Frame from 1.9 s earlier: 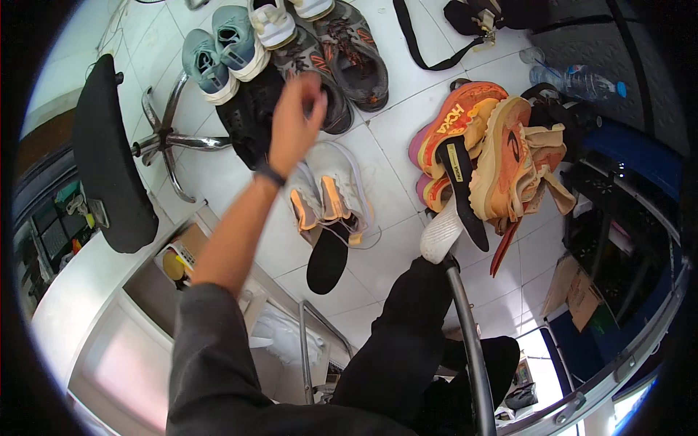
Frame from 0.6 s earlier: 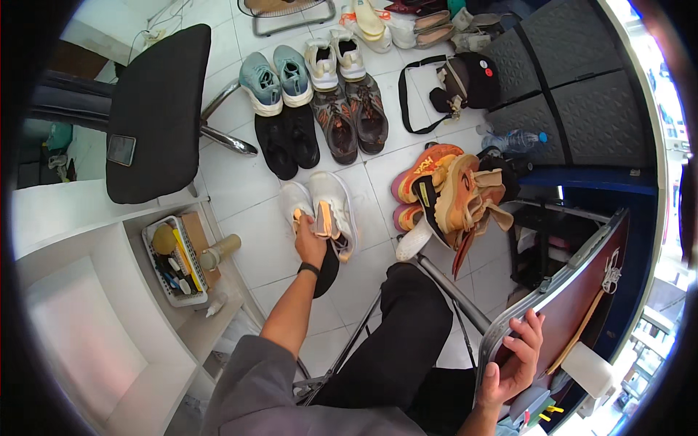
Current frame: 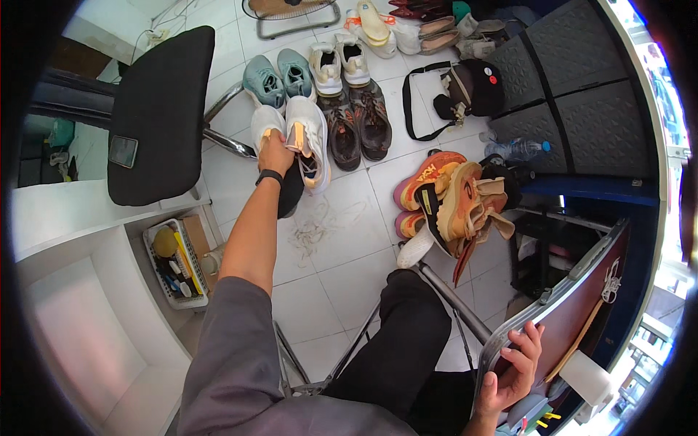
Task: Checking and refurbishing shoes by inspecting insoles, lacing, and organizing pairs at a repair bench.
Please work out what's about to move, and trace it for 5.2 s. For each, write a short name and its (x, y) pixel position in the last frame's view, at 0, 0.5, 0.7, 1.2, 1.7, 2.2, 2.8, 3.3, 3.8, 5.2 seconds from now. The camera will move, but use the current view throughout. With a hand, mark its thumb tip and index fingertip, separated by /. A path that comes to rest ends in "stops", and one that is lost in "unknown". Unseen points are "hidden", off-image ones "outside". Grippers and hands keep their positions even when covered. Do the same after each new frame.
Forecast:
grey and orange sneaker pair with black insoles: (292, 140) (291, 137) (293, 135) (300, 160) (314, 215) stops
left hand: (294, 143)/(281, 139) (288, 135)/(277, 133) (292, 137)/(282, 133) (290, 163)/(280, 159) (313, 223)/(305, 219) (315, 221)/(307, 214) (310, 267)/(296, 248) (325, 299)/(324, 283) (387, 298)/(374, 297) (399, 429)/(415, 411)
right hand: (488, 370)/(504, 350) (490, 374)/(505, 354) (487, 372)/(502, 353) (484, 374)/(501, 355) (484, 372)/(502, 353) (479, 368)/(501, 349) (486, 355)/(504, 347) (439, 408)/(450, 412) outside/(402, 431) outside

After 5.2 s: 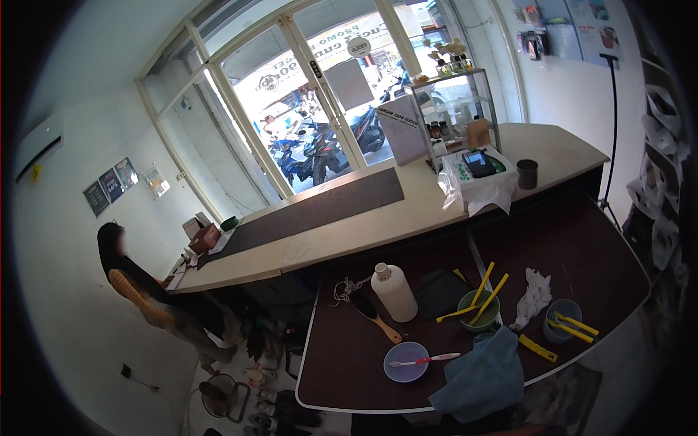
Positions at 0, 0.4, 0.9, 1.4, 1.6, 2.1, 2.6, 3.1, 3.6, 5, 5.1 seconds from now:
tan and orange sneaker: (341, 375) (341, 375) (341, 375) (341, 375) (341, 375) (341, 375) (347, 372) (322, 372) (243, 384) (296, 387) (295, 386)
tan and orange sneaker: (343, 358) (343, 358) (343, 358) (343, 358) (343, 358) (343, 358) (349, 355) (328, 358) (248, 367) (323, 390) (323, 390)
tan insole with orange underside: (360, 382) (360, 382) (360, 382) (360, 382) (360, 382) (360, 382) (370, 377) (337, 374) (266, 383) (400, 354) (423, 358)
tan insole with orange underside and white tag: hidden hidden hidden hidden hidden hidden hidden hidden (288, 395) (431, 332) (447, 338)
left hand: outside outside outside (356, 426)/(355, 421) (344, 420)/(343, 418) (373, 368)/(369, 362) (375, 371)/(374, 369) (345, 375)/(345, 372) (260, 385)/(258, 378) (311, 412)/(299, 393) (311, 410)/(301, 392)
right hand: outside outside outside/(467, 429) (364, 425)/(349, 423) (354, 407)/(334, 396) (360, 412)/(343, 396) (359, 418)/(346, 402) (356, 414)/(341, 399) (350, 411)/(335, 396) (471, 360)/(465, 336) (496, 362)/(486, 338)

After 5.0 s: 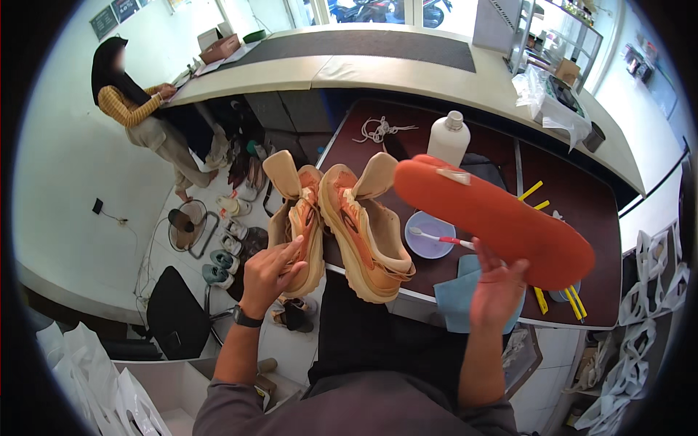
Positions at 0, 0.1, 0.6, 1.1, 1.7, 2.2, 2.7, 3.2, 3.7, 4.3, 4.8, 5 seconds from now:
tan and orange sneaker: (296, 227) (295, 224) (296, 220) (292, 196) stops
tan insole with orange underside: (493, 221) (503, 238) (502, 295) (397, 319) (370, 281) (395, 294) (402, 298) (420, 298) (441, 305) (418, 304) (329, 250) (323, 245)
tan insole with orange underside and white tag: (491, 213) (502, 229) (504, 288) (407, 308) (383, 270) (407, 283) (399, 290) (370, 282) (378, 285) (379, 283) (335, 242) (334, 241)
left hand: (307, 266)/(302, 235) (308, 262)/(305, 234) (319, 267)/(321, 230) (388, 374)/(386, 324) (346, 309)/(392, 292) (364, 319)/(405, 306) (368, 319)/(406, 313) (355, 311)/(391, 299) (385, 338)/(390, 299) (394, 338)/(395, 307) (335, 297)/(314, 255) (320, 282)/(277, 240)
right hand: (522, 266)/(518, 236) (540, 281)/(534, 250) (540, 320)/(529, 303) (369, 401)/(377, 374) (392, 361)/(414, 335) (405, 362)/(424, 340) (412, 356)/(432, 330) (432, 351)/(450, 330) (447, 344)/(464, 325) (427, 361)/(441, 343) (421, 352)/(422, 350) (434, 345)/(430, 342)

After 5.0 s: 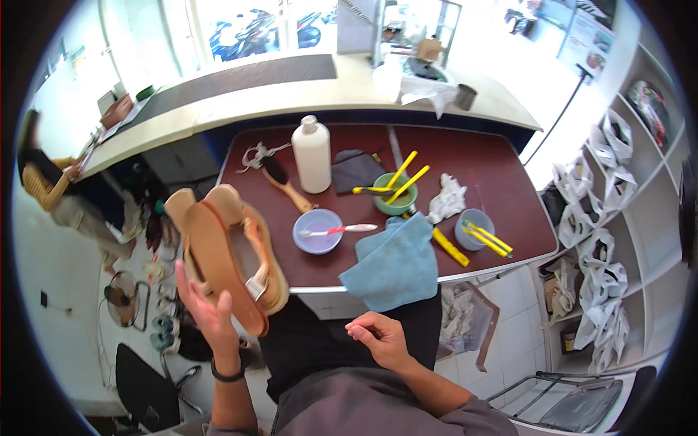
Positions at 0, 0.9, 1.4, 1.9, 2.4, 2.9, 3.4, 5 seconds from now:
steel mug: (465, 97) (466, 98) (466, 99) (467, 122) (395, 235) (299, 210) (369, 222) (479, 100)
left hand: (224, 295)/(179, 267) (304, 376)/(292, 353) (301, 374)/(290, 350) (300, 372)/(293, 350) (306, 373)/(299, 351) (302, 377)/(294, 358) (296, 377)/(290, 362) (306, 376)/(303, 356)
right hand: (356, 328)/(352, 326) (457, 110)/(479, 105) (454, 104)/(479, 100) (454, 137)/(476, 117) (396, 312)/(412, 204) (373, 330)/(382, 298) (381, 368)/(427, 375) (476, 108)/(494, 103)

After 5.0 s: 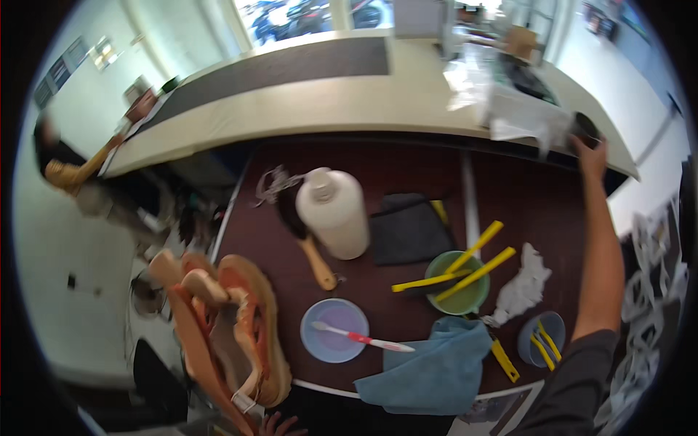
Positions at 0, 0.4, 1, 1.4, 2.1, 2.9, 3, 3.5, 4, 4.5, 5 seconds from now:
tan insole with orange underside: (204, 354) (204, 354) (214, 362) (217, 384) outside (413, 397) (416, 381) (415, 393) stops
tan insole with orange underside and white tag: (212, 351) (212, 351) (221, 351) (223, 371) outside (403, 383) (406, 368) (400, 384) stops
tan shoelaces: hidden hidden hidden hidden (164, 359) (188, 314) (160, 322) outside outside outside outside
left hand: outside/(303, 427) outside/(315, 434) (222, 397)/(213, 384) (228, 419)/(212, 392) outside (192, 305)/(191, 295) (162, 314)/(161, 311) (122, 410)/(138, 412) outside outside outside
right hand: (578, 140)/(598, 135) (581, 144)/(602, 134) (288, 426)/(300, 394) (261, 431)/(253, 407) outside (448, 411)/(432, 399) (447, 400)/(434, 382) (407, 423)/(436, 394) outside outside outside

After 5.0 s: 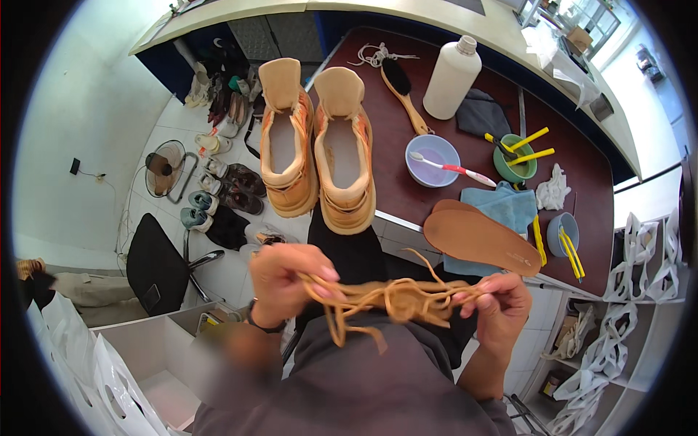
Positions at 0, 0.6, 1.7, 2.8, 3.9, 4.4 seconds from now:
tan shoelaces: (393, 301) (399, 300) (358, 305) (375, 302) (422, 307) (414, 300)
left hand: (325, 286)/(317, 272) (244, 250)/(246, 250) (161, 205)/(175, 210) (342, 261)/(346, 290) (424, 296)/(429, 289) (318, 267)/(316, 261)
right hand: (478, 299)/(481, 290) (556, 314)/(559, 309) (571, 321)/(573, 314) (426, 343)/(433, 323) (411, 321)/(419, 303) (488, 302)/(487, 302)

